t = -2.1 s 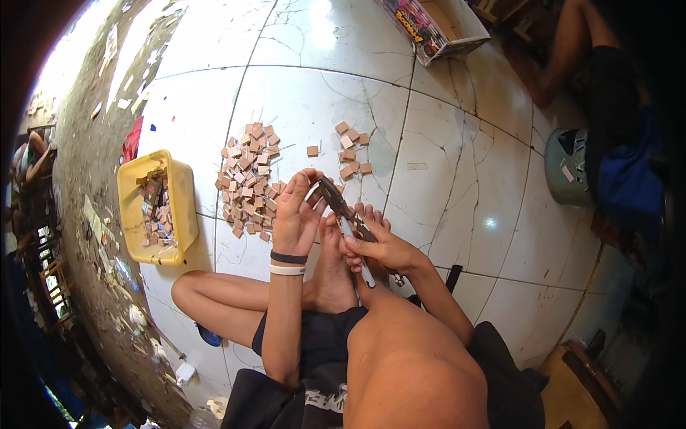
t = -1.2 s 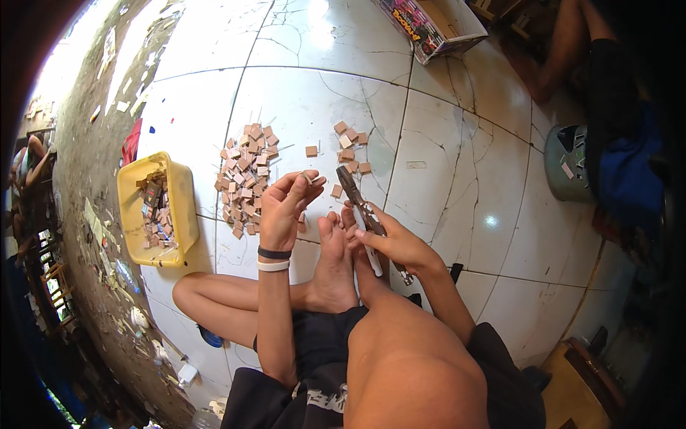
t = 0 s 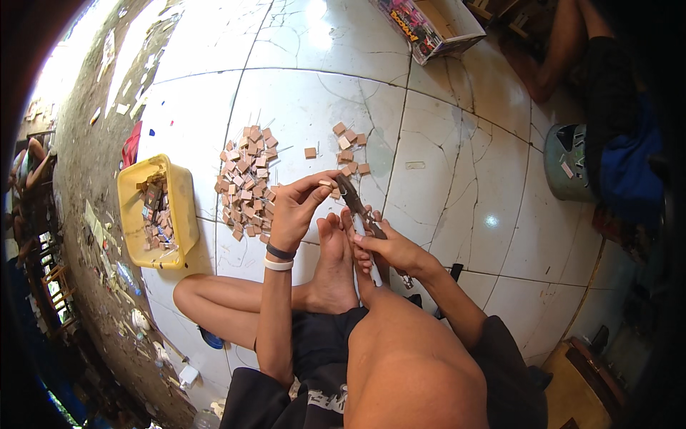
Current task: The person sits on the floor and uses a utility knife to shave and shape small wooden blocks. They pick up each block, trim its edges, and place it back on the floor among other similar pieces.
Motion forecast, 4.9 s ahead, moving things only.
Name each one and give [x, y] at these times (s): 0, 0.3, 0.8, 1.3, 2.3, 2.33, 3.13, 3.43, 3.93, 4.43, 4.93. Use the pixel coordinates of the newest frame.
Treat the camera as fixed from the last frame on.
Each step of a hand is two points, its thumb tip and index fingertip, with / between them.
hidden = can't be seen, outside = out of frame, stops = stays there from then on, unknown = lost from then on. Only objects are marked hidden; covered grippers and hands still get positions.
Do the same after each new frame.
metal pliers: [359, 211] [376, 200] [386, 199] [380, 199] [354, 202] [354, 203] [354, 200] [349, 202] [339, 210] [341, 200] [351, 206]
small wooden block with pin: [326, 183] [326, 184] [317, 172] stops
small wooden block with pin: [271, 143] [271, 143] [271, 143] [269, 138] [326, 173] [326, 173] [322, 173] [315, 175] [308, 176] [304, 173] [305, 180]
left hand: [329, 188]/[334, 179] [331, 189]/[335, 179] [274, 147]/[271, 136] [270, 143]/[264, 134] [317, 175]/[318, 171] [317, 176]/[318, 171] [321, 176]/[320, 166] [317, 176]/[315, 164] [306, 177]/[304, 164] [299, 176]/[298, 166] [302, 180]/[307, 177]
right hand: [353, 237]/[351, 239] [368, 217]/[369, 216] [377, 218]/[377, 203] [374, 219]/[374, 207] [352, 227]/[355, 205] [352, 227]/[355, 205] [350, 224]/[351, 211] [346, 231]/[344, 216] [336, 235]/[340, 214] [344, 220]/[350, 193] [353, 225]/[353, 195]

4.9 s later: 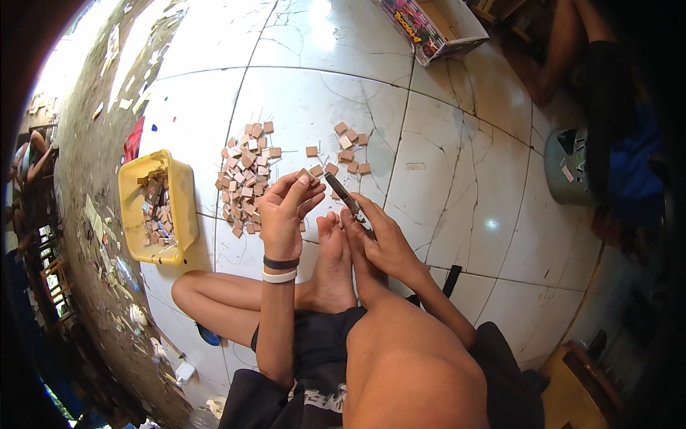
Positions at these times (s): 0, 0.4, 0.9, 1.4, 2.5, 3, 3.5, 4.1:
small wooden block with pin: [305, 177] [312, 180] [316, 180] [312, 182] [306, 179] [305, 180] [310, 173] [316, 163]
left hand: [303, 178]/[308, 175] [310, 180]/[314, 177] [327, 181]/[324, 173] [324, 184]/[322, 176] [321, 180]/[319, 176] [326, 180]/[327, 163] [319, 176]/[324, 164] [310, 167]/[314, 162]
right hand: [353, 224]/[353, 194] [355, 226]/[357, 199] [358, 227]/[360, 200] [357, 227]/[357, 204] [352, 227]/[353, 201] [352, 230]/[351, 201] [353, 237]/[338, 233] [348, 226]/[341, 230]

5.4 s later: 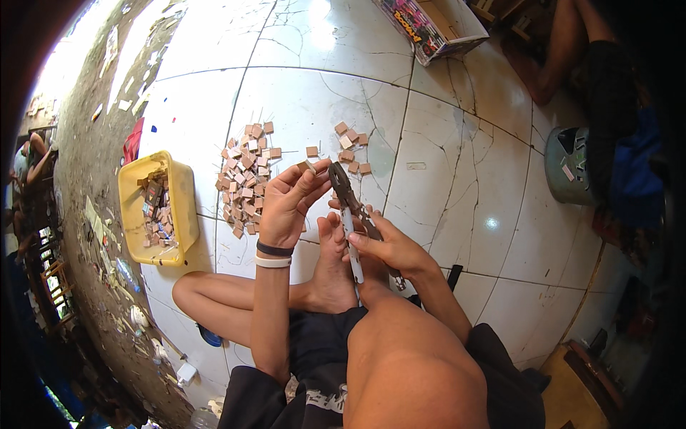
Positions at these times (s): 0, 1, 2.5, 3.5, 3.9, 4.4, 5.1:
metal pliers: [350, 205] [346, 212] [363, 206] [359, 212] [364, 221] [388, 201] [401, 211]
small wooden block with pin: [308, 167] [309, 167] [308, 169] [328, 178] [335, 189] [341, 186] [344, 175]
left hand: [309, 172]/[318, 166] [301, 173]/[319, 170] [305, 174]/[312, 169] [327, 182]/[331, 176] [335, 190]/[340, 183] [341, 187]/[342, 183] [273, 156]/[275, 150]
right hand: [347, 235]/[337, 207] [344, 243]/[339, 215] [356, 236]/[348, 205] [354, 241]/[346, 228] [355, 240]/[359, 215] [381, 222]/[388, 211] [390, 243]/[391, 222]

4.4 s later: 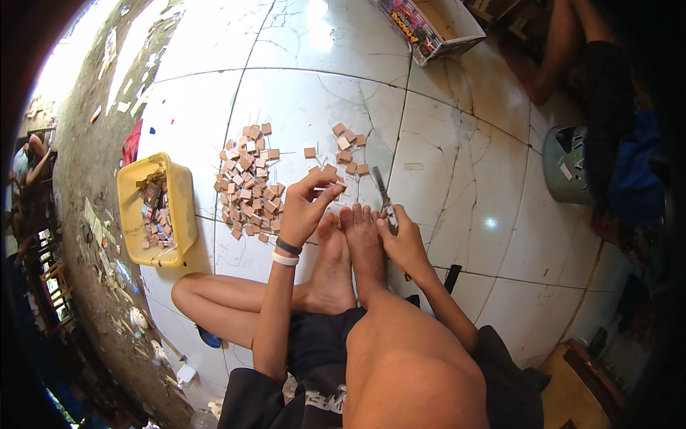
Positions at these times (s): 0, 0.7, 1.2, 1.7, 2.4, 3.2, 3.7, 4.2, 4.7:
metal pliers: [386, 202] [399, 211] [362, 209] [354, 210] [344, 214] [353, 199] [341, 208] [342, 205] [352, 203]
small wooden block with pin: [273, 154] [273, 152] [310, 164] [320, 178] [310, 172] [292, 166] [306, 167] [308, 170] [289, 166]
left hand: [339, 188]/[340, 184] [271, 157]/[274, 151] [317, 171]/[315, 158] [324, 182]/[319, 172] [314, 173]/[311, 160] [285, 168]/[292, 163] [298, 170]/[301, 166] [309, 172]/[306, 165] [283, 165]/[288, 164]
right hand: [379, 223]/[386, 211] [388, 244]/[389, 223] [366, 245]/[367, 200] [358, 250]/[358, 205] [350, 250]/[347, 207] [358, 235]/[359, 188] [353, 243]/[349, 198] [358, 242]/[349, 195] [360, 239]/[359, 195]

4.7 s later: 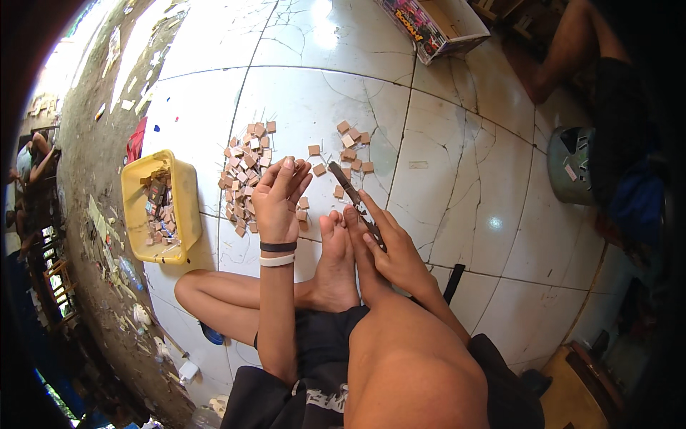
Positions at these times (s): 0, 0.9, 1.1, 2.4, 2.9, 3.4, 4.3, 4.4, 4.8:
metal pliers: [356, 201] [351, 206] [352, 206] [353, 207] [348, 213] [360, 208] [355, 208] [355, 208] [393, 187]
small wooden block with pin: [293, 163] [311, 172] [313, 172] [303, 171] [303, 168] [299, 161] [324, 171] [326, 172] [334, 169]
left hand: [287, 163]/[292, 161] [301, 170]/[306, 168] [304, 170]/[307, 169] [312, 168]/[314, 160] [309, 170]/[322, 156] [296, 166]/[304, 161] [324, 179]/[327, 170] [326, 179]/[329, 170] [337, 174]/[334, 171]
right hand: [364, 237]/[363, 192] [360, 239]/[357, 198] [359, 238]/[357, 197] [360, 239]/[356, 197] [356, 257]/[355, 207] [360, 246]/[366, 211] [354, 250]/[362, 211] [354, 249]/[365, 208] [385, 213]/[394, 196]

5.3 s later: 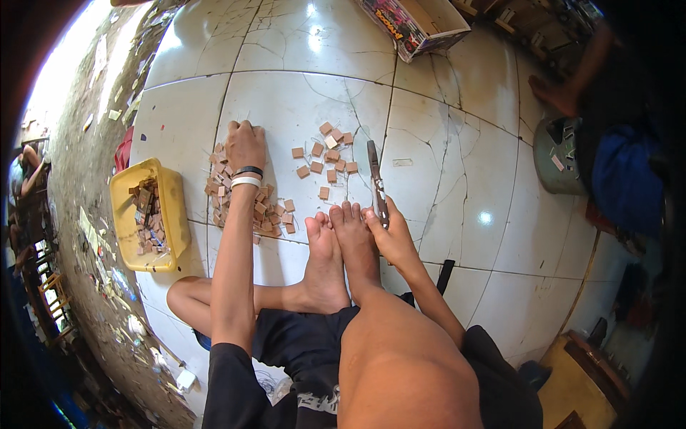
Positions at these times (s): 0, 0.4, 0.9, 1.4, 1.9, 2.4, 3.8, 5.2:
metal pliers: [377, 183] [373, 184] [354, 187] [336, 202] [338, 201] [334, 200] [335, 190] [342, 209]
small wooden block with pin: [242, 129] [231, 145] [253, 171] [298, 167] [301, 168] [299, 168] [277, 166] [295, 175]
left hand: [257, 128]/[250, 130] [244, 137]/[240, 138] [246, 175]/[246, 162] [290, 175]/[291, 163] [294, 172]/[294, 163] [291, 173]/[292, 163] [277, 168]/[276, 158] [293, 174]/[291, 161]
right hand: [368, 212]/[373, 196] [364, 213]/[369, 197] [351, 219]/[355, 197] [340, 235]/[345, 201] [340, 234]/[345, 198] [339, 235]/[343, 197] [344, 224]/[343, 178] [351, 239]/[346, 196]

